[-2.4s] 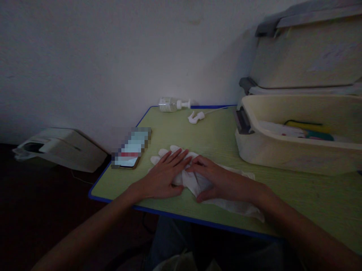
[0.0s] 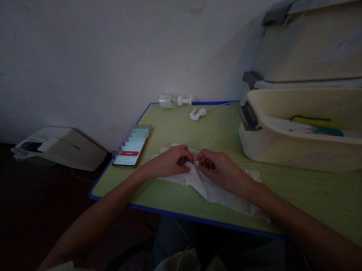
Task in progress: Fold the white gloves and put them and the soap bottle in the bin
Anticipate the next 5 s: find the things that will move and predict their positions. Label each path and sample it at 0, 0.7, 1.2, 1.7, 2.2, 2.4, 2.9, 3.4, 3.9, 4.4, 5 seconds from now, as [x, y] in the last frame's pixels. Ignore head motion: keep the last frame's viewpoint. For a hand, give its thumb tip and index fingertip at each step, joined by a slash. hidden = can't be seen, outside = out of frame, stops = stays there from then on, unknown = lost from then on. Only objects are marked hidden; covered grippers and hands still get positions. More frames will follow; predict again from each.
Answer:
left hand: [188, 168]/[193, 166] [191, 172]/[191, 163] [190, 177]/[194, 167] [191, 168]/[193, 160] [193, 171]/[198, 158] [192, 170]/[197, 157] [189, 169]/[189, 175] [186, 173]/[187, 177] [195, 196]/[200, 181] [196, 200]/[201, 180] [197, 200]/[200, 180]
right hand: [200, 167]/[196, 165] [202, 178]/[198, 163] [198, 181]/[196, 171] [195, 194]/[193, 170] [198, 185]/[195, 172] [200, 187]/[195, 175] [200, 189]/[196, 196] [237, 190]/[229, 193] [278, 188]/[251, 185] [273, 195]/[258, 195] [274, 202]/[263, 201]

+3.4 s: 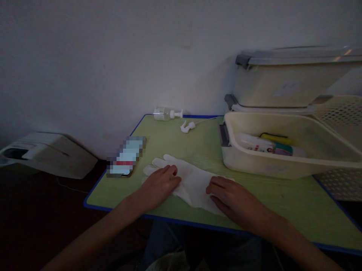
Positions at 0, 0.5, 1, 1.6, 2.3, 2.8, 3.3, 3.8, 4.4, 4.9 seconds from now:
white gloves: [192, 184] [194, 185] [194, 185] [193, 185] [205, 196] [192, 188] [181, 187] [178, 187] stops
left hand: [174, 181]/[175, 185] [181, 202]/[186, 188] [182, 205]/[187, 187] [183, 205]/[186, 187] [190, 218]/[197, 198] [195, 229]/[200, 204] [194, 244]/[199, 211] [190, 237]/[197, 208] [189, 235]/[195, 208] [155, 202]/[157, 190]
right hand: [215, 195]/[209, 198] [246, 193]/[227, 190] [241, 199]/[232, 199] [240, 204]/[235, 204] [270, 219]/[251, 214] [235, 201]/[226, 200] [179, 177]/[176, 177] [161, 174]/[160, 175] [160, 175]/[159, 174] [160, 172]/[156, 171]

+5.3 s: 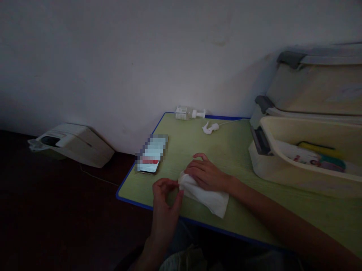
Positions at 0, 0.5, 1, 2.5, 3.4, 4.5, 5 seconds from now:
white gloves: [205, 193] [205, 192] [205, 189] [207, 189] [208, 186] [202, 185] [216, 192]
left hand: [180, 188]/[169, 181] [182, 179]/[174, 168] [181, 180]/[176, 167] [194, 187]/[195, 171] [194, 188]/[196, 171] [180, 180]/[179, 182] [198, 177]/[196, 178]
right hand: [191, 174]/[184, 175] [189, 174]/[187, 166] [190, 163]/[189, 155] [206, 160]/[202, 162] [221, 207]/[206, 203] [218, 164]/[214, 173] [232, 174]/[234, 182]

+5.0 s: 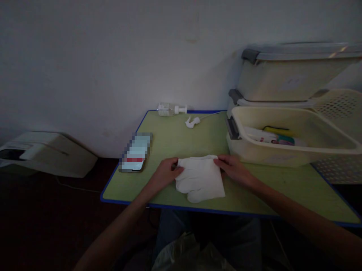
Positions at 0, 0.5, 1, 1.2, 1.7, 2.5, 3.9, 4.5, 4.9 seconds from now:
left hand: [183, 167]/[181, 169] [186, 167]/[189, 159] [203, 188]/[200, 164] [203, 188]/[199, 163] [187, 158]/[190, 155] [184, 163]/[184, 160] [185, 156]/[183, 157] stops
right hand: [212, 160]/[214, 166] [217, 161]/[212, 162] [208, 180]/[200, 166] [209, 182]/[200, 166] [210, 181]/[201, 168] [211, 181]/[203, 174] [210, 181]/[205, 170] [214, 167]/[210, 156] [204, 152]/[199, 151]

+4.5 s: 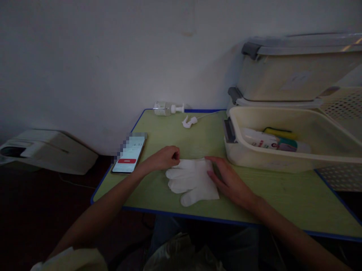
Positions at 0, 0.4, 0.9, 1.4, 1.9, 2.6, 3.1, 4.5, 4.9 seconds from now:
left hand: [177, 160]/[177, 161] [177, 160]/[178, 161] [177, 159]/[177, 160] [180, 161]/[182, 158] [195, 199]/[196, 197] [196, 196]/[198, 194] [188, 189]/[192, 191] [197, 223]/[205, 186] [197, 216]/[205, 185]
right hand: [208, 171]/[205, 159] [200, 155]/[195, 153] [199, 155]/[196, 152] [201, 158]/[198, 159] [213, 197]/[205, 193] [210, 200]/[202, 193] [213, 205]/[202, 193] [216, 205]/[208, 198] [221, 196]/[211, 193]

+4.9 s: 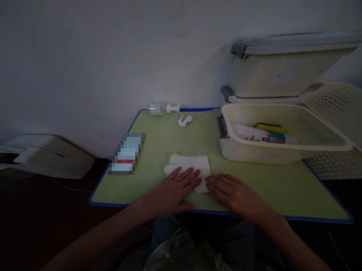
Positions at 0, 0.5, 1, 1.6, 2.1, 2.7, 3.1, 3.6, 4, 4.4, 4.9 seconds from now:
white gloves: [189, 172] [189, 172] [190, 171] [191, 171] [193, 167] [190, 164] [189, 164] [192, 167] [191, 173] [191, 175] [195, 173]
left hand: [194, 209]/[201, 180] [193, 190]/[197, 178] [196, 189]/[196, 180] [191, 180]/[196, 179] [194, 169]/[190, 172] [193, 164]/[191, 166] [189, 165]/[193, 164] [182, 170]/[190, 167] [178, 188]/[188, 180] [197, 155]/[200, 152] [211, 157]/[206, 155]
right hand: [216, 189]/[207, 188] [215, 186]/[206, 184] [214, 182]/[207, 182] [209, 193]/[207, 185] [209, 163]/[213, 170] [206, 158]/[205, 161] [206, 159]/[205, 157] [207, 165]/[207, 165] [218, 187]/[210, 189] [219, 188]/[209, 189] [220, 173]/[220, 175]

